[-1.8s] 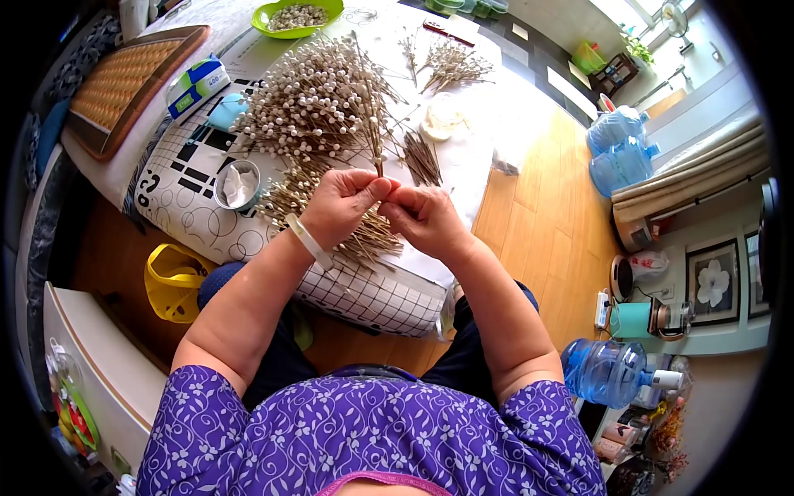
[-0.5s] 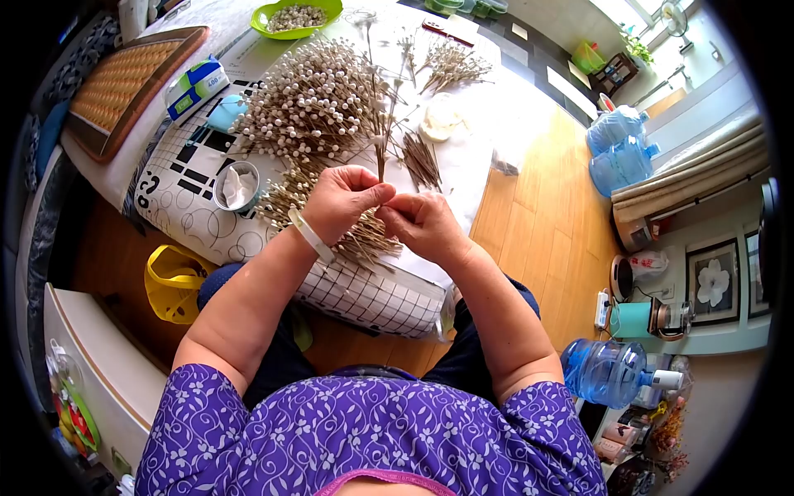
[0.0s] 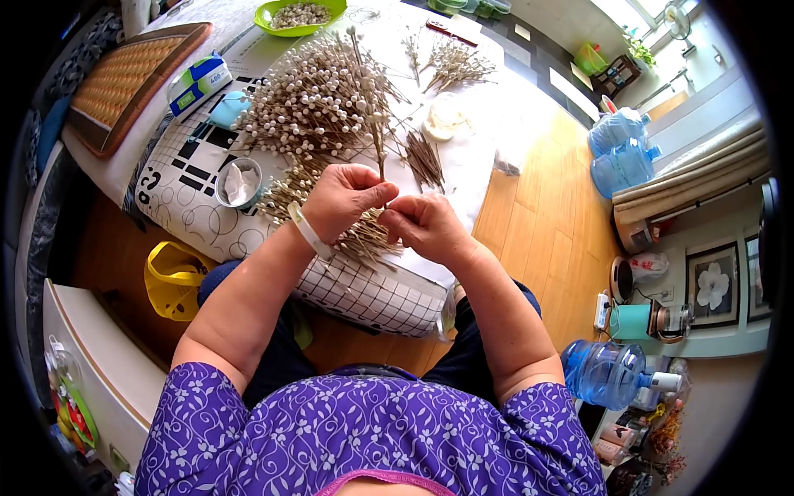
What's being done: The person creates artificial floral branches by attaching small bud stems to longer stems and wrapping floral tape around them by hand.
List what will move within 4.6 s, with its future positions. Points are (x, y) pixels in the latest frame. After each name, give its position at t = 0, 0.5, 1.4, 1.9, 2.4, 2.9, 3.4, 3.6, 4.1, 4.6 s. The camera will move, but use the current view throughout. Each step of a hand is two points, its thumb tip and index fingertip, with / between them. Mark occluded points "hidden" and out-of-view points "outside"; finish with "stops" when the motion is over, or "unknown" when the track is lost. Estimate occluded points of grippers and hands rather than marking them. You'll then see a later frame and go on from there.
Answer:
dried white bud branch: (373, 109) (393, 113) (384, 109) (392, 112) (391, 119) (406, 126) (366, 101) (356, 95) (342, 94) (327, 92)
strip of tan floral tape: hidden hidden hidden hidden hidden (410, 229) (466, 208) (469, 195) (474, 170) (478, 147)
left hand: (391, 192)/(392, 193) (392, 191)/(391, 196) (396, 195)/(397, 195) (394, 204)/(398, 199) (397, 196)/(398, 199) (407, 211)/(411, 213) (387, 181)/(390, 185) (379, 169)/(382, 172) (372, 162)/(377, 165) (363, 152)/(369, 153)
right hand: (387, 218)/(390, 227) (391, 218)/(390, 223) (393, 220)/(394, 226) (395, 214)/(398, 224) (405, 210)/(406, 222) (404, 188)/(404, 195) (461, 142)/(459, 144) (475, 120)/(481, 125) (488, 105)/(490, 109) (454, 103)/(454, 105)

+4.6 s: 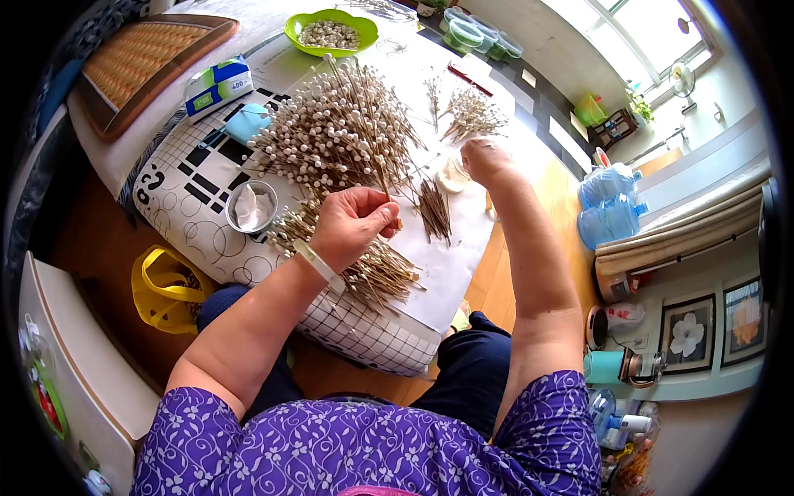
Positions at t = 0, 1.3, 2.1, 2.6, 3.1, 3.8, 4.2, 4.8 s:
dried white bud branch: (367, 136) (358, 154) (381, 145) (417, 148) (442, 161) (470, 195) (494, 175) (494, 136)
left hand: (395, 206)/(398, 207) (390, 199)/(390, 207) (403, 213)/(396, 218) (411, 236)/(400, 241) (417, 256)/(411, 254) (424, 258)/(424, 263) (438, 239)/(439, 244) (468, 134)/(456, 139)
right hand: (473, 160)/(472, 160) (430, 248)/(431, 249) (501, 186)/(500, 190) (484, 191)/(481, 195) (416, 233)/(416, 238) (438, 230)/(430, 240) (469, 230)/(449, 228) (516, 246)/(507, 240)

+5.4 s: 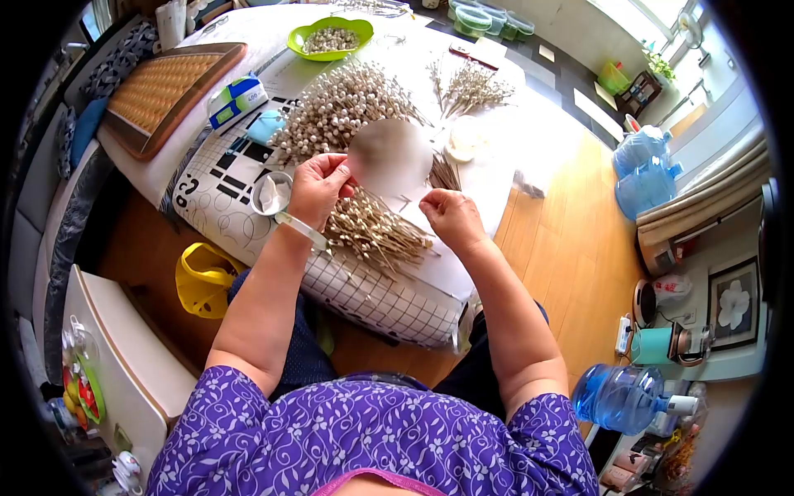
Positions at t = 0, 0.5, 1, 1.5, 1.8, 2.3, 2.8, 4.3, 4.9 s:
small bunch of bud stems: hidden hidden (401, 149) (382, 147) (377, 145) (380, 135) (428, 133) (358, 122) (405, 118)
left hand: (352, 159)/(356, 160) (348, 152)/(351, 155) (381, 169)/(384, 174) (356, 144)/(359, 150) (353, 141)/(355, 145) (356, 147)/(361, 161) (409, 193)/(411, 195) (327, 132)/(331, 132) (397, 178)/(399, 181)
right hand: (423, 206)/(424, 206) (389, 172)/(397, 171) (385, 183)/(388, 187) (406, 222)/(415, 218) (378, 248)/(394, 241) (409, 205)/(411, 207) (416, 185)/(419, 189) (382, 256)/(386, 259) (430, 171)/(430, 171)

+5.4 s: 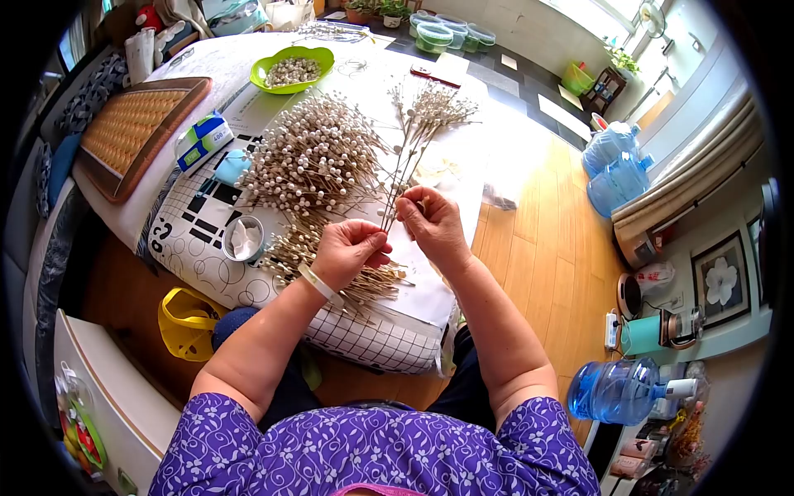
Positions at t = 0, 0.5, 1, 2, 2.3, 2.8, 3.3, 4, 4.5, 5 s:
small bunch of bud stems: (403, 167) (402, 164) (402, 165) (382, 154) (380, 151) (371, 145) (362, 138) (361, 147) (363, 150) (355, 151)
strip of tan floral tape: hidden hidden hidden hidden hidden (481, 195) (463, 201) hidden hidden hidden
left hand: (381, 235)/(384, 235) (383, 234)/(386, 237) (385, 238)/(389, 239) (369, 221)/(371, 223) (368, 220)/(370, 221) (361, 214)/(363, 215) (356, 208)/(358, 208) (357, 211)/(363, 213) stops
right hand: (400, 201)/(401, 204) (396, 206)/(395, 207) (398, 204)/(396, 207) (422, 212)/(428, 214) (446, 187)/(454, 194) (470, 158)/(468, 156) (438, 157)/(438, 159) (408, 203)/(408, 201) (396, 208)/(395, 207) (400, 212)/(396, 213)

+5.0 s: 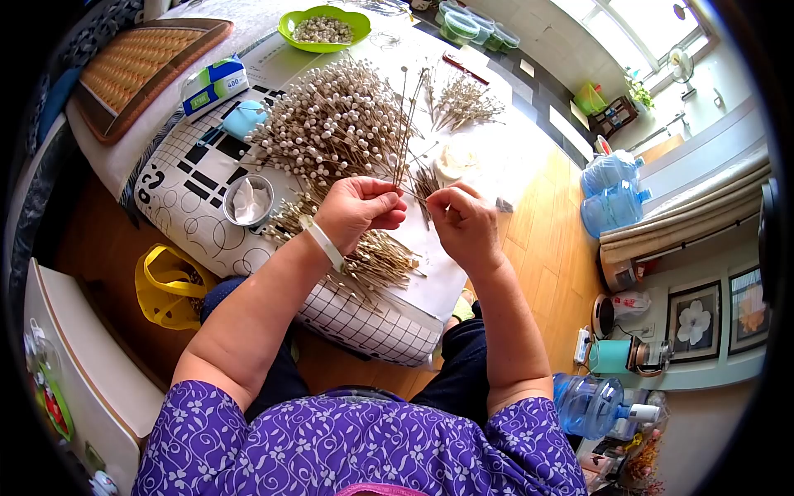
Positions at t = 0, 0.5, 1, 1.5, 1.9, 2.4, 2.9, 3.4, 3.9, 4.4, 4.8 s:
small bunch of bud stems: (404, 128) (397, 125) (384, 123) (420, 138) (463, 162) (464, 162) (468, 162) (469, 165) (463, 161) (470, 165) (457, 159)
left hand: (396, 194)/(400, 195) (396, 193)/(399, 191) (393, 188)/(397, 187) (399, 200)/(407, 203) (413, 221)/(419, 229) (415, 220)/(421, 225) (416, 212)/(419, 218) (411, 206)/(414, 212) (419, 219)/(419, 216) (404, 204)/(406, 209) (411, 208)/(413, 216)
right hand: (440, 203)/(437, 203) (425, 210)/(426, 210) (403, 217)/(407, 222) (422, 200)/(420, 193) (427, 205)/(421, 206) (424, 206)/(423, 209) (428, 198)/(430, 204) (426, 197)/(424, 203) (421, 196)/(425, 205) (423, 194)/(417, 196) (419, 199)/(420, 204)

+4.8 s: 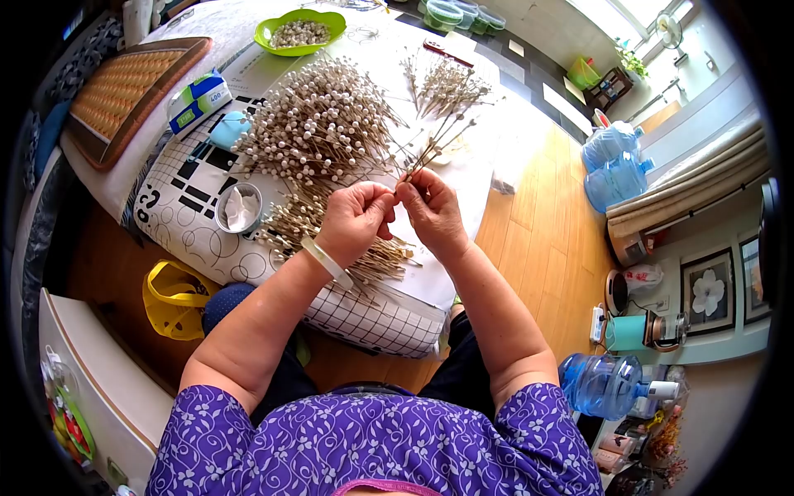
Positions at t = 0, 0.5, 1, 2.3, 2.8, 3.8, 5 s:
small bunch of bud stems: (434, 143) (432, 139) (428, 141) (400, 127) (427, 147) (433, 155) (442, 144)
left hand: (392, 198)/(396, 205) (391, 196)/(399, 208) (389, 203)/(393, 214) (380, 190)/(389, 196) (391, 203)/(396, 209) (391, 205)/(392, 213) (390, 198)/(395, 189)
right hand: (400, 187)/(401, 193) (401, 189)/(397, 188) (397, 196)/(396, 199) (398, 212)/(398, 210) (401, 196)/(399, 199) (408, 203)/(404, 197) (406, 192)/(412, 180)

